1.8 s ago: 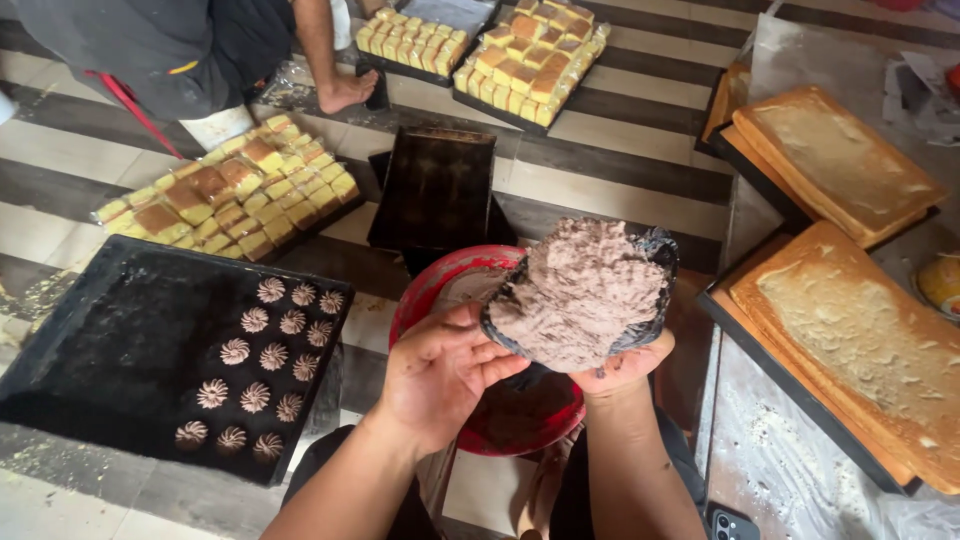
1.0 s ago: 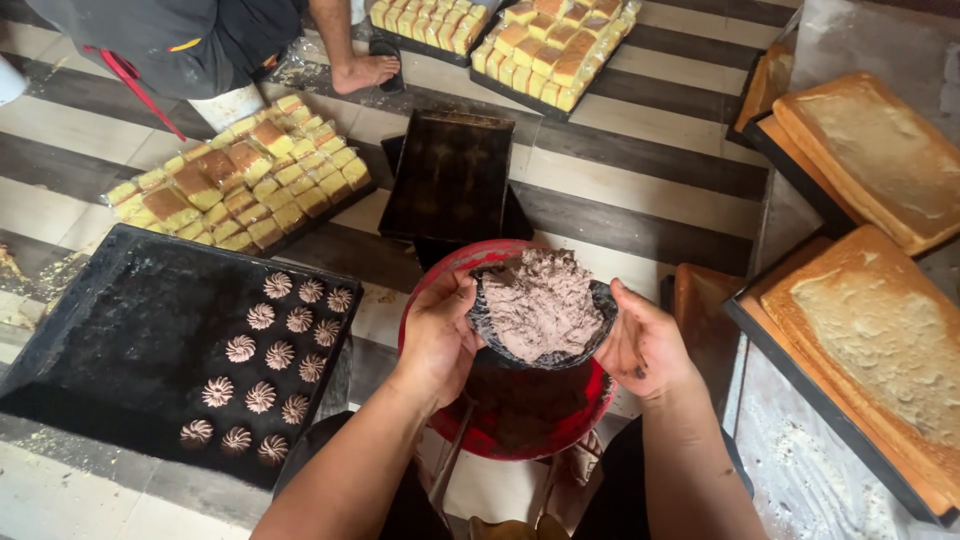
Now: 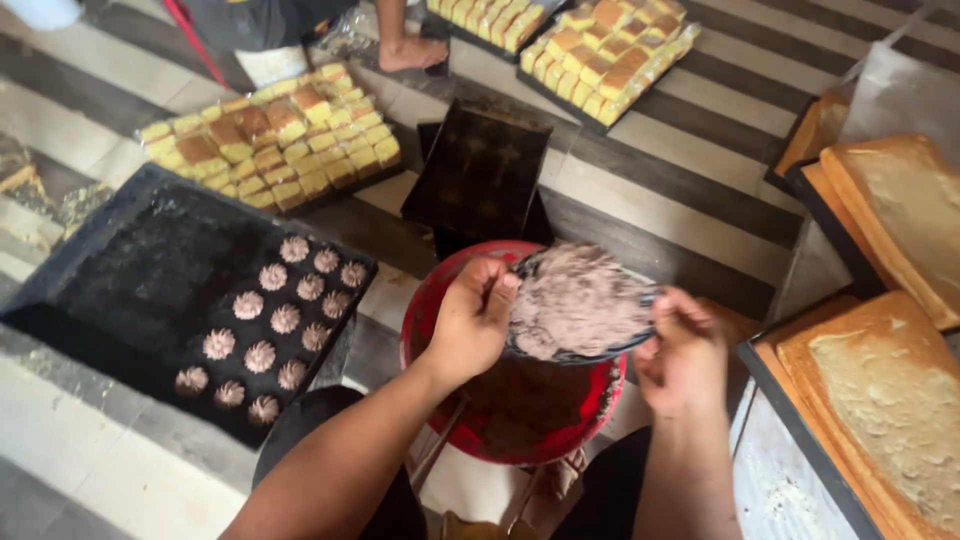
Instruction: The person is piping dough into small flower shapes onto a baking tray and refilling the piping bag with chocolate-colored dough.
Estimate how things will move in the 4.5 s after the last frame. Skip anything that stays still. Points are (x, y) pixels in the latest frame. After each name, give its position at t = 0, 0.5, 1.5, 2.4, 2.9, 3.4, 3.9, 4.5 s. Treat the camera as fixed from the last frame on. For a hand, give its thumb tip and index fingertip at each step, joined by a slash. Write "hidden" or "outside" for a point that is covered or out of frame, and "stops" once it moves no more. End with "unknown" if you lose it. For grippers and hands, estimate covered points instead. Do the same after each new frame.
black plastic piping bag of chocolate dough: (581, 306) (588, 304) (578, 305) (547, 344) (556, 347) (584, 361) (592, 379) (602, 382)
left hand: (512, 278)/(509, 291) (513, 265)/(507, 271) (502, 267)/(499, 265) (525, 288)/(524, 292) (503, 283)/(501, 290) (537, 327)/(534, 294) (539, 354)/(548, 344) (568, 365)/(550, 340)
right hand: (661, 299)/(659, 294) (682, 285)/(673, 275) (662, 292)/(660, 294) (596, 359)/(584, 337) (608, 334)/(601, 331) (640, 338)/(618, 333) (646, 342)/(624, 337) (661, 333)/(648, 330)

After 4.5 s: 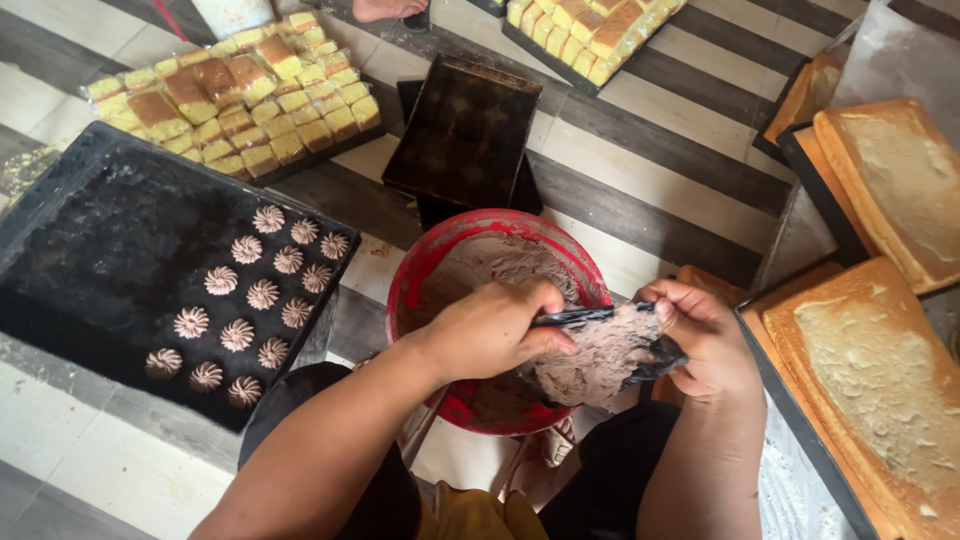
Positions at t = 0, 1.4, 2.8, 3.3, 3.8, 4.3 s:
black plastic piping bag of chocolate dough: (597, 353) (602, 309) (625, 319) (630, 310) (643, 348) (602, 321)
left hand: (566, 338)/(545, 311) (599, 268)/(599, 270) (614, 271)/(610, 271) (627, 262)/(616, 252) (645, 291)/(642, 286) (577, 244)/(576, 248)
right hand: (656, 302)/(643, 299) outside unknown

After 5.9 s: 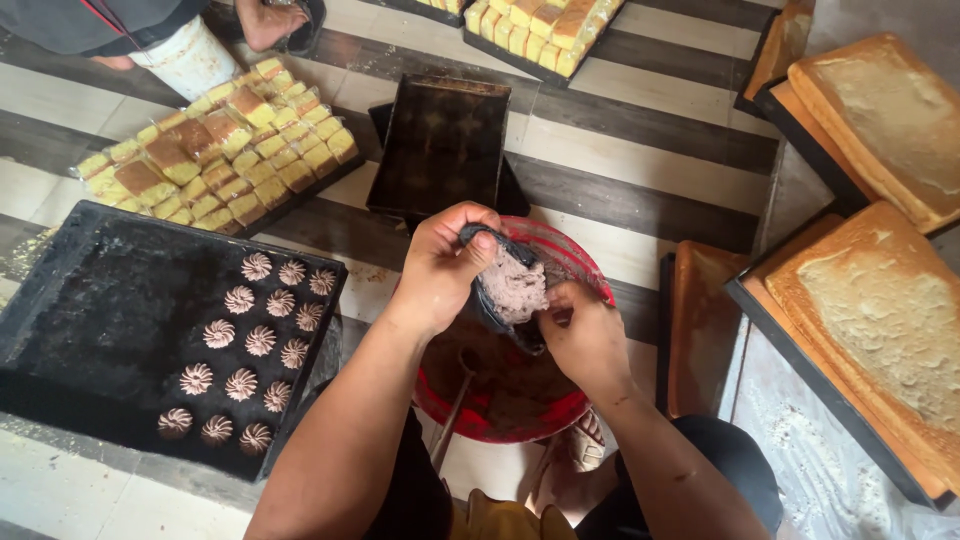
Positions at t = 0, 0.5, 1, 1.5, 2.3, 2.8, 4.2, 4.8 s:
black plastic piping bag of chocolate dough: (510, 291) (500, 292) (532, 304) (511, 300) (514, 294) (504, 297) (483, 343) (492, 336)
left hand: (500, 235)/(499, 236) (448, 218)/(438, 223) (459, 262)/(468, 250) (484, 236)/(477, 265) (475, 220)/(467, 246) (457, 225)/(452, 241) (528, 241)/(521, 242) (520, 230)/(504, 213)
right hand: (542, 314)/(548, 300) (552, 300)/(552, 296) (609, 278)/(597, 272) (567, 295)/(566, 285) (570, 283)/(570, 274) (564, 289)/(568, 287) (538, 270)/(514, 272) (518, 292)/(511, 271)

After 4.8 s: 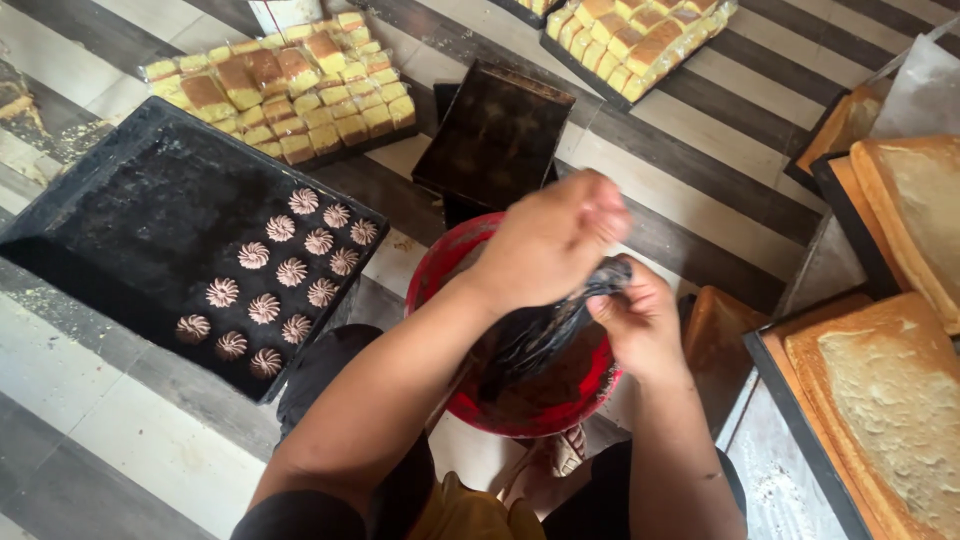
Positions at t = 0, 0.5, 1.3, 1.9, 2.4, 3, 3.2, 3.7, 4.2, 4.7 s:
black plastic piping bag of chocolate dough: (540, 333) (654, 314) (664, 304) (699, 313) (677, 308) (655, 317) (689, 289) (656, 290) (605, 271) (609, 278)
left hand: (638, 239)/(619, 219) (569, 341)/(570, 308) (570, 267)/(574, 264) (618, 360)/(622, 312) (577, 279)/(596, 265) (609, 269)/(606, 257) (610, 272)/(620, 194) (645, 351)/(670, 217) (647, 271)/(644, 218) (650, 274)/(651, 248)
right hand: (579, 300)/(580, 277) (737, 291)/(747, 281) (791, 285)/(801, 282) (827, 278)/(835, 278) (823, 288)/(834, 280) (703, 299)/(706, 282) (753, 270)/(752, 247) (696, 271)/(686, 247) (617, 260)/(578, 239) (636, 276)/(581, 247)

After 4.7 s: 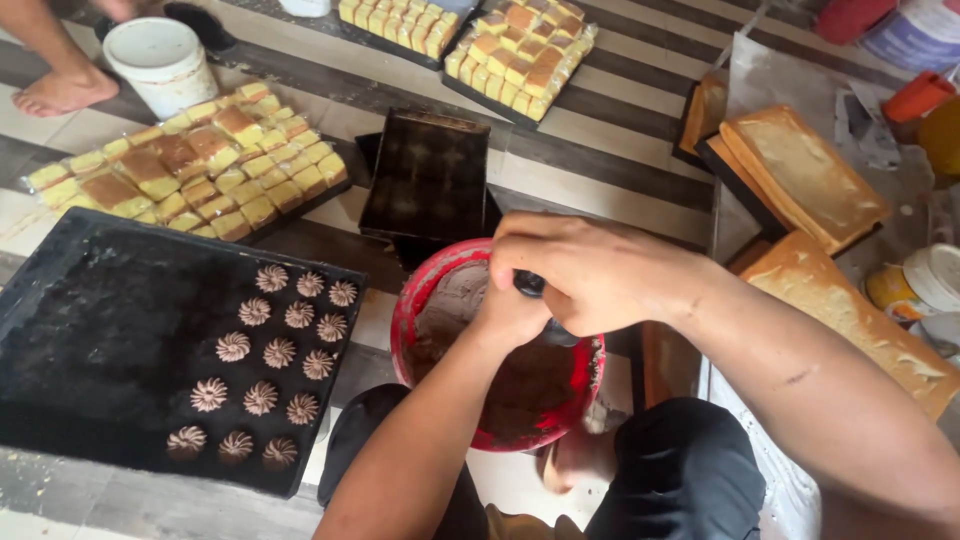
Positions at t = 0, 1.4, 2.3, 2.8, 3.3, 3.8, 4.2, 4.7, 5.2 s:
black plastic piping bag of chocolate dough: (543, 303) (567, 293) (523, 296) (523, 288) (511, 357) (477, 492) outside hidden hidden
left hand: (573, 288)/(567, 265) (582, 279)/(576, 269) (535, 257)/(528, 253) (521, 254)/(517, 255) (510, 311)/(504, 324) (495, 451)/(467, 465) (361, 485)/(349, 501) unknown
right hand: (570, 296)/(515, 284) (536, 359)/(531, 305) (563, 364)/(525, 346) (563, 374)/(531, 356) (550, 436)/(540, 416) outside outside/(513, 517) (395, 455)/(403, 427) outside

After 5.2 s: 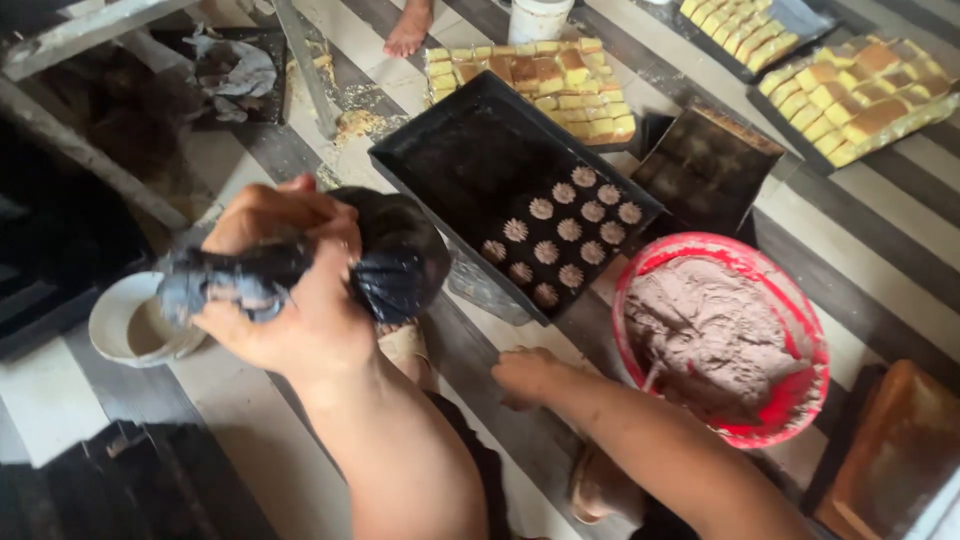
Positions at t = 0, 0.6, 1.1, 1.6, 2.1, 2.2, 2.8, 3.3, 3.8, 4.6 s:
black plastic piping bag of chocolate dough: (382, 255) (307, 133) (408, 138) (483, 154) (496, 168) (493, 168) (561, 191) (619, 166) (614, 183) (540, 219)
black baking tray with piped dough flowers: (513, 192) (533, 210) (547, 242) (508, 264) stops
gray metal tin stand: (487, 293) (480, 275) (522, 305) (537, 210) hidden hidden hidden hidden hidden hidden
left hand: (344, 228)/(328, 246) (289, 107)/(266, 125) (392, 113)/(375, 127) (471, 122)/(449, 135) (484, 131)/(460, 153) (482, 132)/(460, 149) (579, 134)/(566, 134) (643, 180)/(629, 105) (634, 130)/(642, 119) (562, 161)/(560, 178)
right hand: (508, 406)/(509, 385) (455, 281)/(450, 255) (489, 351)/(491, 324) (538, 413)/(531, 398) (661, 470)/(682, 488) (688, 490)/(694, 494) (547, 269)/(548, 171) (599, 224)/(618, 150) (598, 227)/(616, 161) (569, 253)/(553, 214)

